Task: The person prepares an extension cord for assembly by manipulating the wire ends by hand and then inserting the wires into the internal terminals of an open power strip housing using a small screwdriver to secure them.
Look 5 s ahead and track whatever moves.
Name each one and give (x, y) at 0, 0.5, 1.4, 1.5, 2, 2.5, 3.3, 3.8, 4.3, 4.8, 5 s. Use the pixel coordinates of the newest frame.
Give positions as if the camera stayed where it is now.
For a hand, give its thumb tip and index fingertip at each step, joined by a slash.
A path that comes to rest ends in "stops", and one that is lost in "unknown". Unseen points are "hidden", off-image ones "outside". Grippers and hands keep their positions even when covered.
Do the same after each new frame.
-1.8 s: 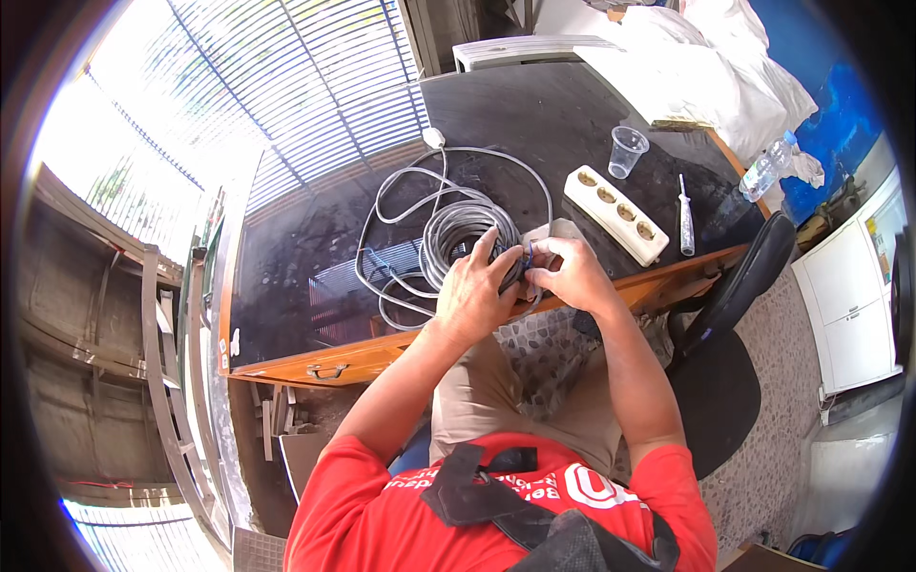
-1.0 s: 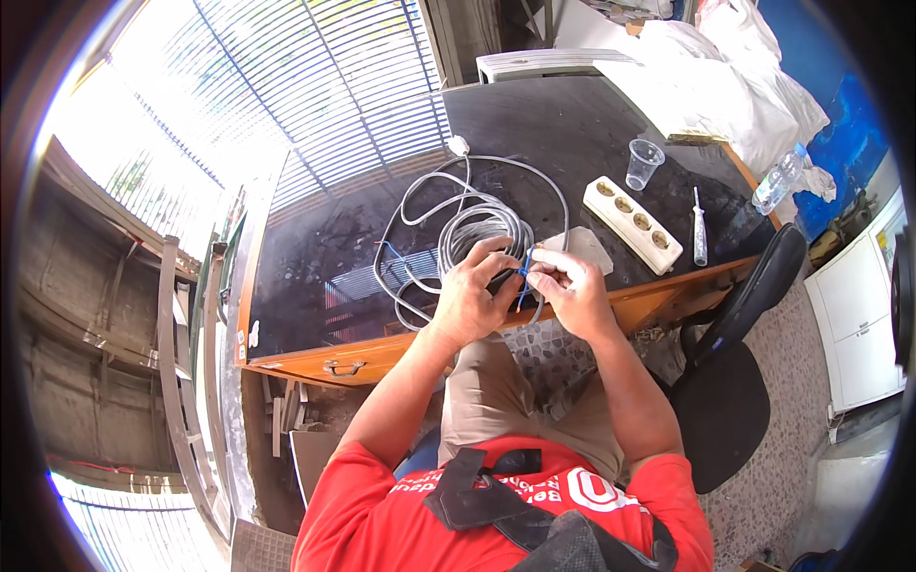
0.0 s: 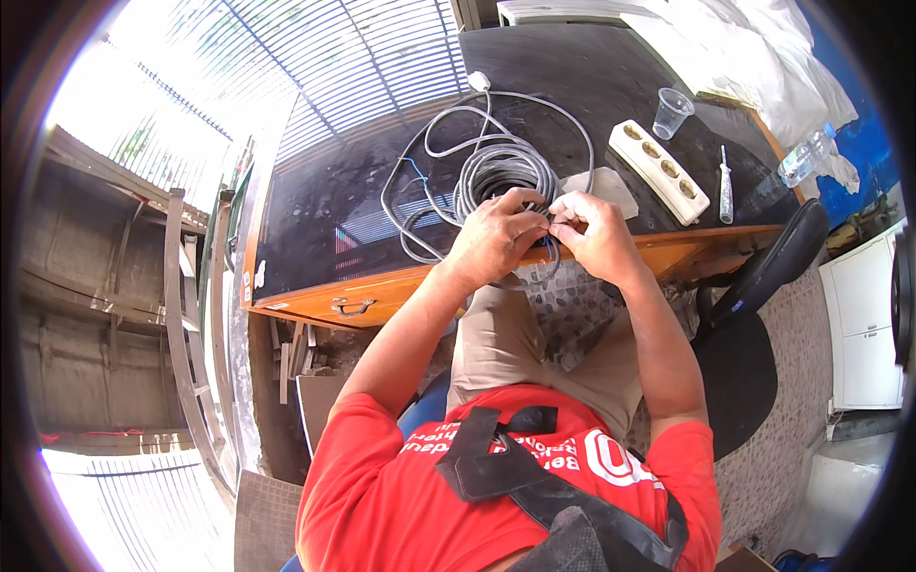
short blue tie wire: (551, 240) (547, 233) (527, 239) (522, 238) (527, 242) (525, 247) (526, 237) (522, 230) (527, 239) (544, 234) (545, 249)
left hand: (544, 244)/(543, 226) (543, 233)/(543, 222) (526, 254)/(541, 251) (521, 255)/(533, 252) (525, 259)/(536, 256) (527, 261)/(536, 262) (527, 261)/(526, 260) (518, 261)/(516, 257) (522, 270)/(525, 269) (524, 245)/(528, 218) (525, 238)/(523, 215)
right hand: (556, 225)/(552, 209) (567, 219)/(564, 211) (549, 232)/(549, 230) (545, 234)/(543, 232) (543, 236)/(540, 235) (543, 248)/(540, 248) (533, 237)/(538, 234) (527, 236)/(534, 234) (536, 233)/(529, 235) (564, 240)/(556, 227) (577, 237)/(572, 235)

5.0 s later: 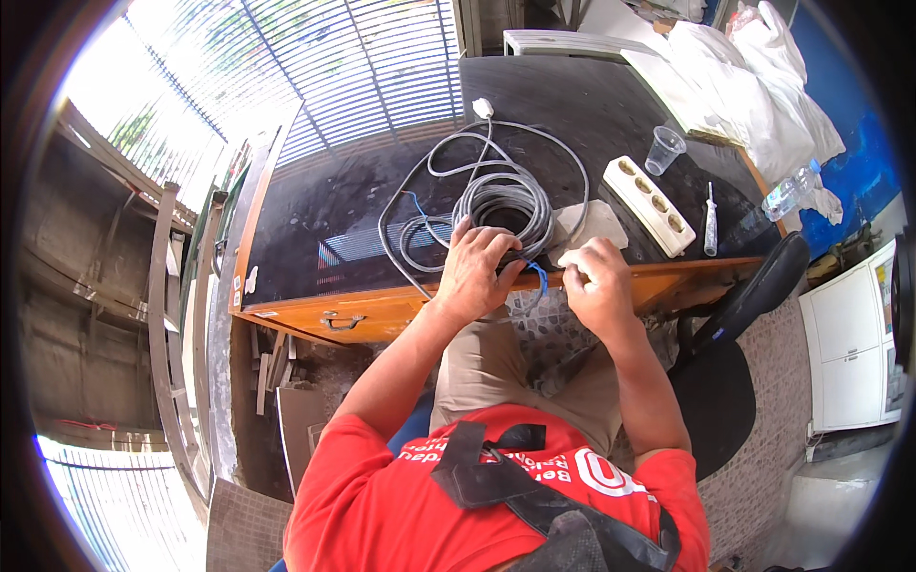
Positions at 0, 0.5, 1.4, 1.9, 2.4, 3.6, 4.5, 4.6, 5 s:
coiled grey cable with white plug: (502, 212) (502, 208) (513, 211) (520, 210) (503, 190) (377, 78) (397, 122) (398, 122) (383, 95)
short blue tie wire: (540, 276) (530, 265) (541, 258) (553, 255) (595, 290) (577, 166) stops
left hand: (519, 265)/(519, 243) (519, 279)/(516, 214) (524, 277)/(539, 205) (517, 278)/(542, 207) (489, 235)/(489, 153) (334, 65)/(338, 76) (376, 82)/(376, 83) (384, 81)/(375, 75) (446, 109)/(411, 48)
right hand: (569, 266)/(565, 264) (534, 271)/(536, 259) (549, 271)/(558, 285) (573, 270)/(578, 271) (663, 325)/(666, 320) (410, 307)/(407, 254) (477, 219)/(487, 194) (491, 212)/(498, 187) (479, 282)/(496, 215)

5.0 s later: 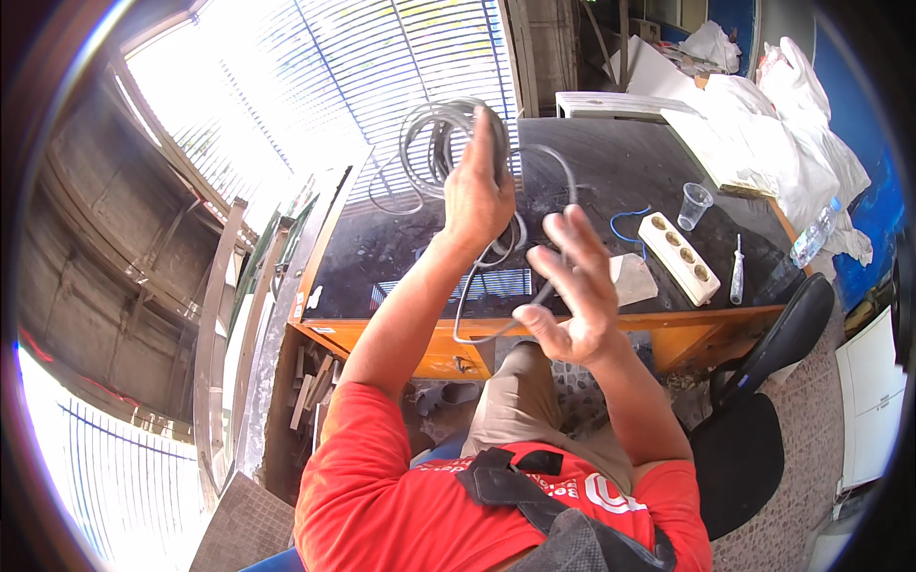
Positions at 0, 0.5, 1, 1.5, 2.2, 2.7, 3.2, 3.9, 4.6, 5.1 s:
coiled grey cable with white plug: (451, 149) (521, 233) stops
white four-socket power strip cover: (680, 257) (680, 257) (680, 257) (680, 257) (680, 257) (680, 257) (678, 257) (625, 250) (655, 230) (675, 243)
left hand: (501, 165)/(474, 110) (514, 276)/(539, 215) (446, 240)/(449, 223) (458, 232)/(461, 229) (597, 247)/(609, 258) (595, 275)/(608, 289) (566, 250)/(581, 264) (594, 264)/(593, 268) (577, 225)/(596, 243) (609, 291)/(611, 296)
right hand: (519, 303)/(534, 248) (573, 270)/(576, 249) (552, 282)/(550, 249) (486, 270)/(483, 246) (597, 296)/(590, 277) (600, 307)/(592, 298) (689, 295)/(712, 265) (636, 286)/(656, 265) (665, 267)/(685, 252) (681, 279)/(700, 263)

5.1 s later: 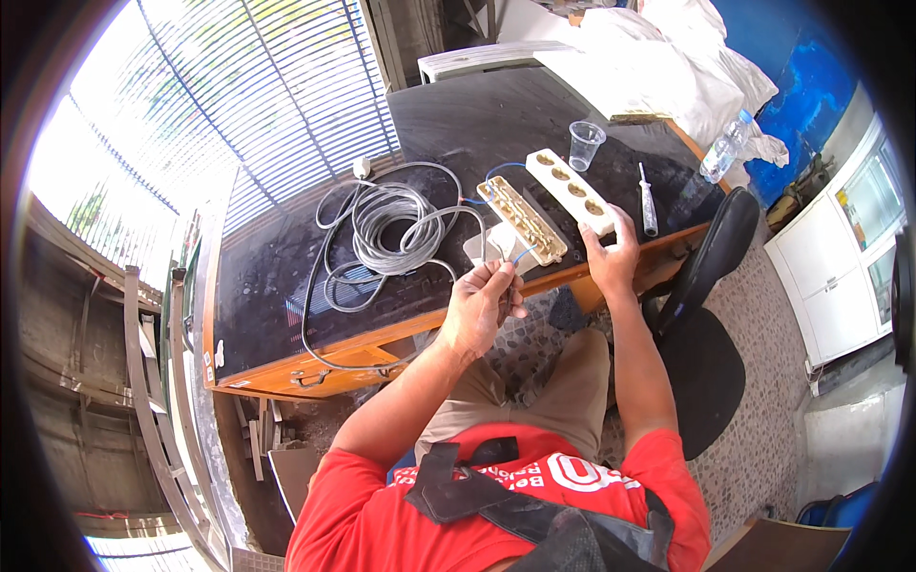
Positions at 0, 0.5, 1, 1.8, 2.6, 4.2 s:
white four-socket power strip cover: (571, 190) (605, 202) (568, 190) stops
left hand: (507, 263)/(511, 268) (480, 259)/(485, 262) (487, 272)/(499, 274) (564, 293)/(569, 284) (505, 234)/(474, 204) (497, 283)/(507, 283)
right hand: (585, 226)/(604, 205) (616, 240)/(638, 222) (578, 222)/(595, 201) (582, 304)/(580, 290) (561, 245)/(554, 242) (523, 276)/(513, 272)

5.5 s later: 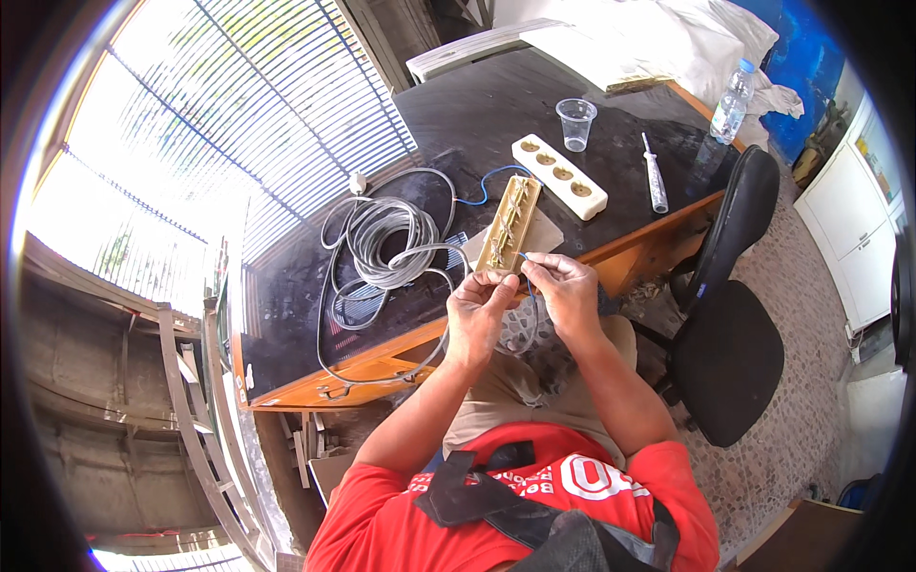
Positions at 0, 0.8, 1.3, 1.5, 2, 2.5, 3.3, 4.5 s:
left hand: (510, 280)/(504, 277) (501, 270)/(509, 264) (501, 284)/(508, 277) (503, 291)/(506, 282) (499, 296)/(500, 280) (498, 301)/(502, 292) (498, 293)/(499, 279) (500, 283)/(505, 288)
right hand: (526, 263)/(525, 255) (526, 282)/(525, 270) (523, 291)/(520, 278) (521, 296)/(518, 282) (519, 297)/(515, 285) (512, 303)/(510, 292) (516, 288)/(518, 280) (518, 295)/(519, 286)

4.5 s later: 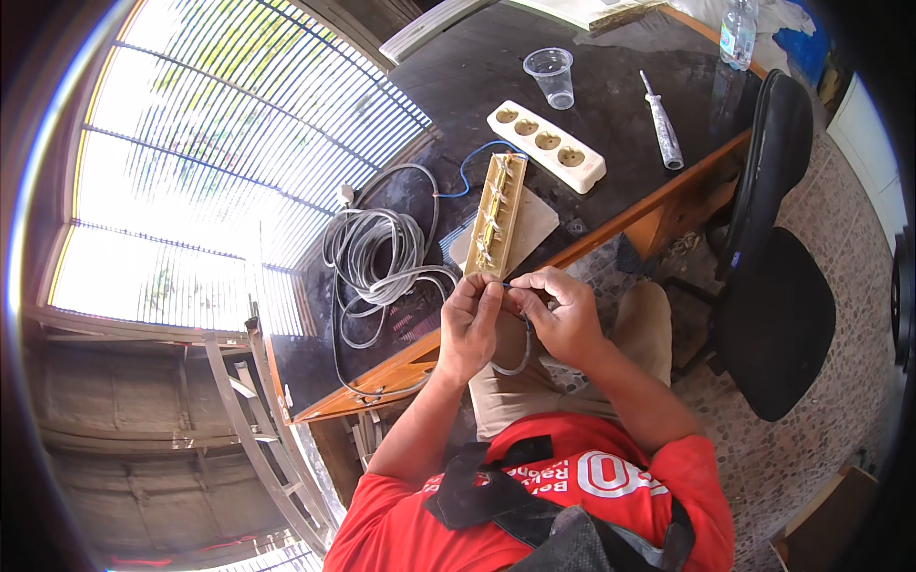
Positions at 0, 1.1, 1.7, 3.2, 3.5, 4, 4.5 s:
left hand: (495, 283)/(504, 285) (500, 274)/(456, 214) (511, 274)/(465, 215) (526, 279)/(472, 215) stops
right hand: (516, 294)/(516, 284) (513, 243)/(513, 238) (516, 241)/(518, 237) (519, 237)/(524, 238) (529, 241)/(528, 233) (533, 235)/(532, 230) (529, 234)/(530, 228)

